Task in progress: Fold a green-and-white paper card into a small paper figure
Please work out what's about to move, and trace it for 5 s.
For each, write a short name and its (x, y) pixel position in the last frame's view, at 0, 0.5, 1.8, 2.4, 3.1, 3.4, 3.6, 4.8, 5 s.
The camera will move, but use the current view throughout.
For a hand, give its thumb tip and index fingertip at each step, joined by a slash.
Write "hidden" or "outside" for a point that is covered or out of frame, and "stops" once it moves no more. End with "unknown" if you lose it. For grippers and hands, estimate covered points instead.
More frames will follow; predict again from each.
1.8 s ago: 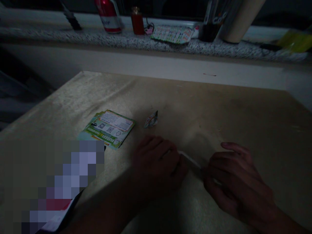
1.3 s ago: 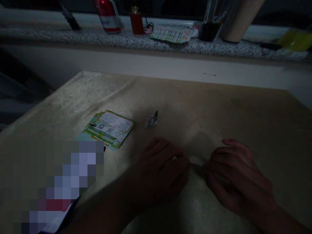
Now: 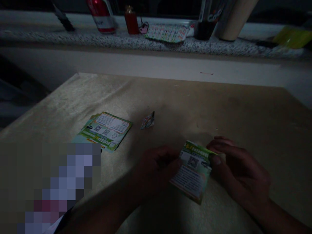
green-and-white paper card: (193, 171) (198, 161) (204, 165) (202, 170) (202, 177) (205, 188) (204, 190) (194, 187) (194, 187)
left hand: (183, 162)/(184, 163) (176, 160)/(180, 147) (189, 175)/(191, 174) (185, 167)/(183, 156) (186, 174)/(190, 167) (199, 189)/(201, 174) (199, 191)/(201, 186) (197, 185)/(190, 184) (199, 186)/(196, 185)
right hand: (213, 160)/(214, 150) (210, 168)/(205, 161) (212, 177)/(207, 179) (209, 174)/(201, 176) (207, 172)/(198, 176) (206, 176)/(200, 179) (201, 175)/(193, 174) (206, 186)/(206, 193) (207, 187)/(203, 195)

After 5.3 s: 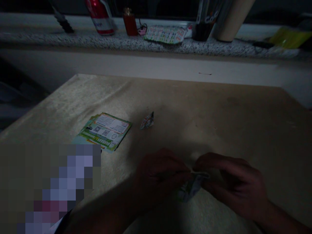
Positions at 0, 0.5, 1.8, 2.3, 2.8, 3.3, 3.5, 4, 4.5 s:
green-and-white paper card: (193, 183) (193, 178) (194, 175) (194, 177) (195, 179) (193, 173) (193, 172) (193, 178) (195, 177)
left hand: (192, 178)/(193, 178) (194, 182)/(194, 177) (195, 179)/(195, 177) (199, 186)/(197, 182) (196, 184)/(200, 185) (196, 181)/(196, 182) (198, 183)/(196, 185) (199, 184)/(197, 181) (196, 183)/(196, 183)
right hand: (201, 181)/(199, 172) (202, 178)/(197, 177) (202, 179)/(197, 177) (203, 180)/(197, 185) (202, 180)/(197, 182) (203, 179)/(198, 181) (204, 179)/(199, 182) (203, 181)/(197, 183) (203, 180)/(197, 174)

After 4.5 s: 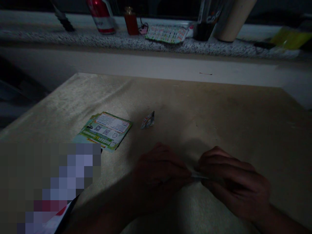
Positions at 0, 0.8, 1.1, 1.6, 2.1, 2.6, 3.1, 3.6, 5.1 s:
green-and-white paper card: (196, 176) (191, 182) (192, 181) (186, 173) (186, 168) (184, 165) (181, 161) (180, 161) (194, 173)
left hand: (196, 183)/(196, 183) (190, 170)/(191, 175) (189, 166)/(189, 170) (182, 156)/(180, 162) (182, 152)/(180, 158) (180, 149)/(177, 154) (177, 145)/(174, 152) (175, 145)/(174, 151) (190, 175)/(193, 177)
right hand: (203, 179)/(198, 173) (201, 176)/(192, 173) (200, 171)/(200, 184) (196, 168)/(198, 180) (194, 165)/(205, 182) (191, 165)/(204, 183) (192, 163)/(195, 182) (191, 165)/(202, 183) (197, 173)/(193, 176)

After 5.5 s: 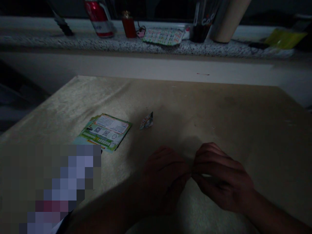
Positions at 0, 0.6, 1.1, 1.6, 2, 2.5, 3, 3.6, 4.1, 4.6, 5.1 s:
green-and-white paper card: (192, 172) (188, 168) (189, 169) (195, 174) (195, 171) (194, 169) (184, 162) (184, 162) (185, 172) (186, 170) (183, 164)
left hand: (187, 175)/(192, 177) (182, 165)/(184, 165) (178, 157)/(181, 158) (186, 168)/(191, 165) (185, 166)/(187, 168) (186, 167)/(186, 170) (176, 150)/(174, 156) (175, 151)/(174, 155) (183, 159)/(180, 168) (187, 161)/(184, 168) (177, 150)/(175, 154)
right hand: (195, 173)/(192, 176) (196, 167)/(193, 169) (198, 162)/(195, 164) (198, 165)/(192, 163) (200, 163)/(198, 163) (198, 165)/(195, 168) (199, 166)/(196, 171) (199, 165)/(197, 165) (202, 173)/(198, 177) (198, 173)/(193, 178) (199, 166)/(195, 163)

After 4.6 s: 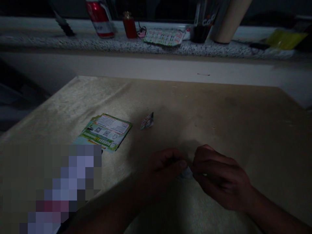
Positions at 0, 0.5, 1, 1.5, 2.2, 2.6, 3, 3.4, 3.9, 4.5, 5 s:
green-and-white paper card: (187, 170) (183, 164) (189, 166) (189, 163) (192, 161) (192, 154) (195, 156) (191, 154) (187, 160) (187, 162) (188, 159)
left hand: (187, 161)/(184, 168) (177, 150)/(175, 154) (187, 168)/(190, 169) (179, 154)/(180, 161) (189, 176)/(188, 149) (189, 168)/(182, 145) (184, 161)/(182, 146) (175, 162)/(187, 148) (179, 181)/(184, 176) (179, 180)/(184, 177) (180, 167)/(183, 165)
right hand: (198, 174)/(194, 179) (199, 167)/(195, 164) (195, 163)/(197, 168) (201, 154)/(200, 156) (201, 152)/(198, 153) (195, 169)/(197, 140) (199, 162)/(199, 139) (204, 155)/(196, 155) (194, 159)/(187, 156) (195, 168)/(185, 155) (195, 168)/(184, 155)

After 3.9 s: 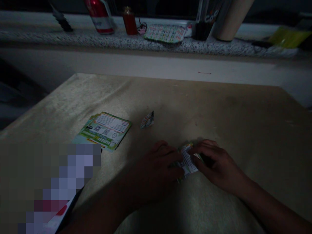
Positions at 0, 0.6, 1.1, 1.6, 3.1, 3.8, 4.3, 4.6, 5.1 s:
left hand: (179, 180)/(184, 176) (180, 180)/(184, 176) (181, 166)/(184, 164) (178, 160)/(175, 162) stops
right hand: (194, 158)/(188, 155) (195, 168)/(185, 154) (195, 168)/(184, 154) (195, 167)/(184, 154) (194, 166)/(185, 154) (194, 165)/(184, 155) (193, 166)/(185, 154) (193, 168)/(184, 154) (194, 169)/(180, 158)

